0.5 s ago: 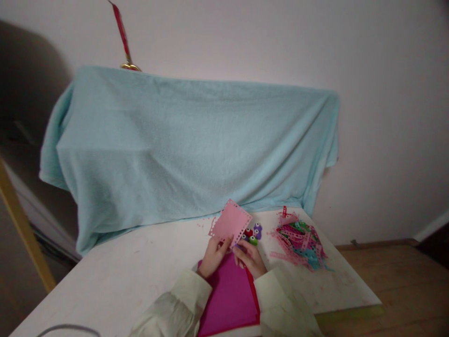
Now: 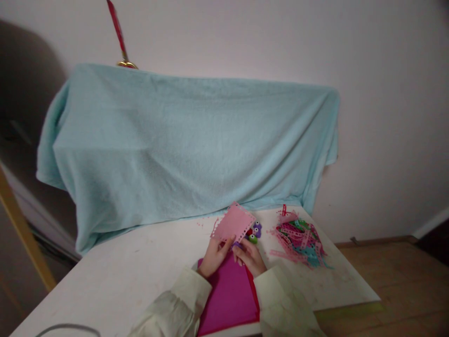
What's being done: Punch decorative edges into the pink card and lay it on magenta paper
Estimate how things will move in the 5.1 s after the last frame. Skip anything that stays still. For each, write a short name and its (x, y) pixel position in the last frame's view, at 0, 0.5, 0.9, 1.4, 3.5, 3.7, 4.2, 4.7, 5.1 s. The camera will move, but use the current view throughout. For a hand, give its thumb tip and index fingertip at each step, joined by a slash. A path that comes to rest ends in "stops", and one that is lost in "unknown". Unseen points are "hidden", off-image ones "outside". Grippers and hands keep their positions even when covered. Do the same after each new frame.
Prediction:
pink card with punched edges: (235, 225) (235, 226) (236, 227) (237, 228) (209, 218) (208, 240) (202, 274) (212, 280) (224, 284)
purple craft punch: (238, 245) (238, 245) (238, 244) (238, 245) (244, 243) (251, 253) (254, 257) stops
left hand: (233, 237)/(235, 244) (234, 238)/(236, 240) (234, 238)/(236, 245) (235, 240)/(237, 247) (219, 227)/(223, 237) (218, 248)/(227, 255) (219, 283)/(225, 281) (227, 282)/(232, 284) (227, 316)/(226, 297)
right hand: (235, 247)/(231, 243) (236, 246)/(232, 243) (236, 246)/(232, 242) (236, 247)/(233, 246) (245, 243)/(245, 244) (248, 250)/(250, 251) (240, 262)/(234, 261) (240, 293)/(223, 282) (247, 292)/(236, 290)

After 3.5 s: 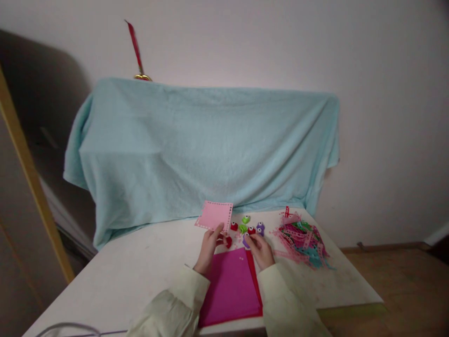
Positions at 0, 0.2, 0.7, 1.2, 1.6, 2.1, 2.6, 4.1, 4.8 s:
pink card with punched edges: (215, 216) (214, 237) (208, 268) (217, 274) (229, 278) stops
purple craft punch: (247, 242) (254, 251) (257, 254) stops
left hand: (224, 225)/(227, 235) (223, 245)/(232, 251) (224, 277)/(229, 276) (231, 277)/(236, 279) (231, 306)/(231, 290) (223, 306)/(222, 303) (223, 303)/(225, 299) (224, 303)/(230, 292) (200, 323)/(219, 309)
right hand: (248, 241)/(248, 243) (251, 248)/(253, 250) (243, 259)/(238, 258) (243, 288)/(228, 276) (250, 288)/(239, 285) (242, 304)/(241, 297) (240, 296)/(244, 297) stops

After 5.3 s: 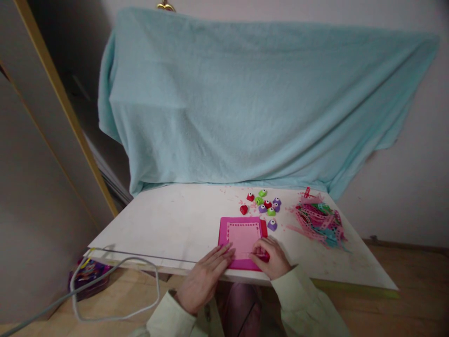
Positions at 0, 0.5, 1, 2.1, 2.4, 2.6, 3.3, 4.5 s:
left hand: (216, 275)/(239, 256) (220, 270)/(239, 259) (221, 268)/(238, 260) (226, 271)/(240, 260) (224, 271)/(239, 260) (223, 271)/(240, 260) (230, 281)/(249, 259) (222, 277)/(237, 259)
right hand: (253, 253)/(256, 255) (256, 253)/(258, 254) (257, 253)/(260, 254) (257, 275)/(248, 258) (266, 272)/(258, 256) (271, 271)/(262, 254) (259, 275)/(249, 259) (246, 258)/(246, 252)

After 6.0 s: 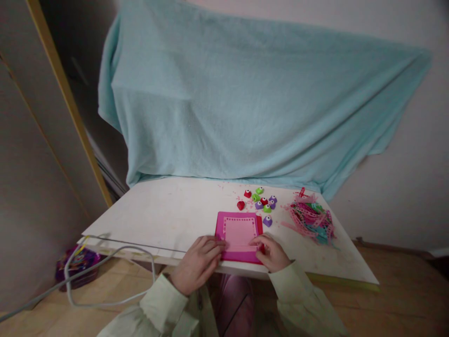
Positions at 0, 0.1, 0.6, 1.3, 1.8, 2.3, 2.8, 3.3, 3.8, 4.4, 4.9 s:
left hand: (218, 257)/(232, 244) (218, 249)/(231, 237) (223, 241)/(226, 238) (221, 242)/(226, 238) (222, 246)/(227, 237) (223, 247)/(227, 237) (221, 247)/(226, 237) (224, 243)/(227, 238) (226, 244)/(229, 238) (226, 244)/(228, 238) (229, 246)/(228, 238)
right hand: (260, 252)/(251, 246) (253, 251)/(248, 246) (228, 249)/(225, 248) (229, 252)/(227, 249) (225, 251)/(223, 252) (225, 250)/(222, 253) (224, 253)/(223, 257) (232, 252)/(229, 251) (230, 249)/(228, 249) (228, 249)/(227, 251) (238, 256)/(233, 250)

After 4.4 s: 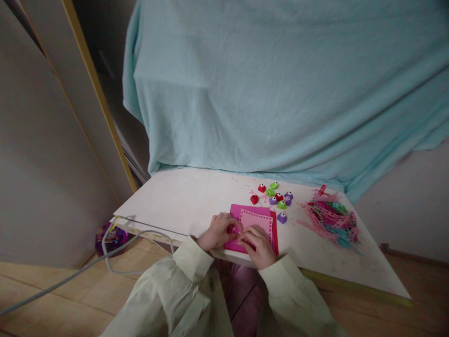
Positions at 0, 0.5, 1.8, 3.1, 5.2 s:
left hand: (239, 236)/(241, 230) (242, 239)/(241, 231) (241, 249)/(253, 240) (254, 263)/(264, 243) (233, 235)/(231, 228)
right hand: (241, 242)/(240, 244) (251, 250)/(246, 243) (258, 249)/(252, 240) (265, 250)/(261, 245) (323, 224)/(332, 214)

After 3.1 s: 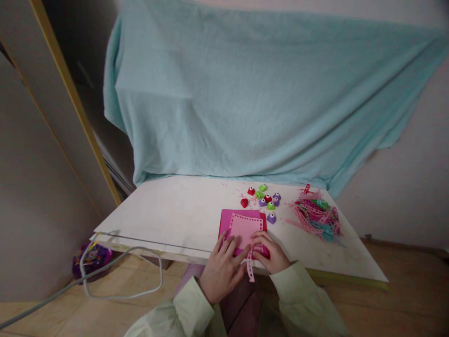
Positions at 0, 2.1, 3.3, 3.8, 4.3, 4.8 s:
left hand: (246, 266)/(254, 245) (224, 240)/(223, 233) (242, 250)/(247, 247) (232, 250)/(236, 238) (227, 251)/(230, 234) (230, 245)/(235, 233)
right hand: (256, 252)/(253, 247) (307, 220)/(315, 210) (253, 248)/(252, 250) (293, 225)/(297, 211) (243, 245)/(238, 243) (258, 245)/(251, 244)

